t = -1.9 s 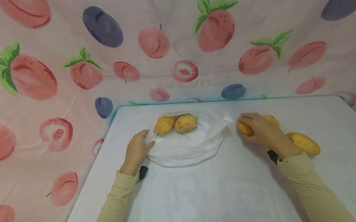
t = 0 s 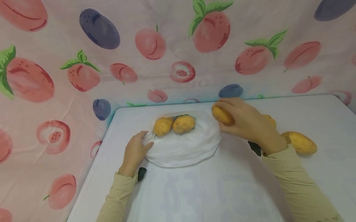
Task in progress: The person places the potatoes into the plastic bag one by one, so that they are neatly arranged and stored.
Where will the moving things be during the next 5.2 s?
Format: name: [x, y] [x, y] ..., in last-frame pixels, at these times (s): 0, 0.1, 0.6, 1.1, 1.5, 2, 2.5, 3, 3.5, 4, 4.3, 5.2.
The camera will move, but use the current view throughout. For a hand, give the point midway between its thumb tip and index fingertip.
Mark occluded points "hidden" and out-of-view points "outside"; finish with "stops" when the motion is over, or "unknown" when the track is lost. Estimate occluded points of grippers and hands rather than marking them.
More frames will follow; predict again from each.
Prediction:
yellow potato: [223, 115] [221, 115] [210, 120] [200, 122] [198, 123] [199, 124] [200, 124] [199, 124] [198, 125] [198, 124] [198, 125] [201, 126]
right hand: [218, 115] [216, 115] [205, 120] [197, 123] [194, 124] [196, 125] [198, 125] [198, 124] [196, 125] [195, 125] [195, 124] [206, 122]

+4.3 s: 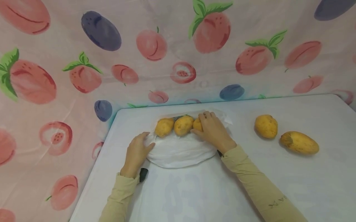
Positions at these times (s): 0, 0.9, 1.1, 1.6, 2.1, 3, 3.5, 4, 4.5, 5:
right hand: [196, 124] [207, 122] [211, 121] [221, 119] [230, 119] [248, 119] [251, 124] [254, 127] [256, 125] [256, 125]

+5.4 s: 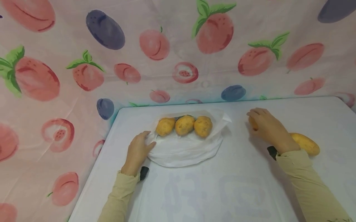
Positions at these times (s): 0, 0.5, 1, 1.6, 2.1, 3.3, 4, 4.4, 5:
yellow potato: [256, 122] [248, 117] [242, 112] [229, 110] [217, 111] [187, 126] [176, 130] [171, 132] [167, 136]
right hand: [251, 122] [243, 116] [236, 112] [224, 112] [212, 114] [184, 126] [172, 133] [168, 134] [163, 139]

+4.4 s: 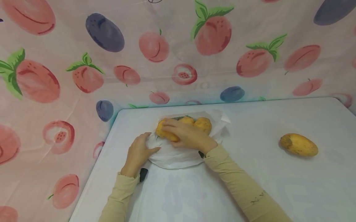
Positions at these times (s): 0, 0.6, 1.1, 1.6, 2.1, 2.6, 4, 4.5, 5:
yellow potato: [171, 133] [167, 137] [166, 139] [168, 140] [167, 139] [168, 141] stops
right hand: [168, 135] [163, 140] [162, 143] [166, 143] [166, 144] [166, 143] [198, 137] [210, 138] [221, 137]

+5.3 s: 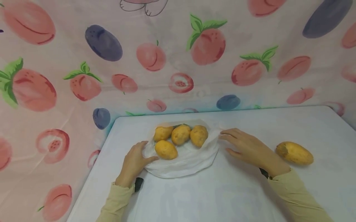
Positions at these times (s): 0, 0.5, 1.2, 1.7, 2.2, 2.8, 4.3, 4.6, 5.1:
long yellow potato with a dark end: [295, 153] [295, 153] [295, 153] [295, 153] [295, 153] [293, 153] [264, 144] [255, 142] [240, 140]
right hand: [224, 144] [235, 144] [255, 146] [265, 150] [269, 152] [279, 152] [250, 144] [242, 142] [226, 140]

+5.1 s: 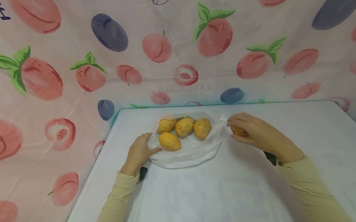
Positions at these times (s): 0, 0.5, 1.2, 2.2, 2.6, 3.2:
long yellow potato with a dark end: [245, 131] [228, 129] [207, 131] [189, 135] [189, 137] [189, 139]
right hand: [230, 133] [214, 131] [193, 132] [178, 138] [179, 141] [180, 143]

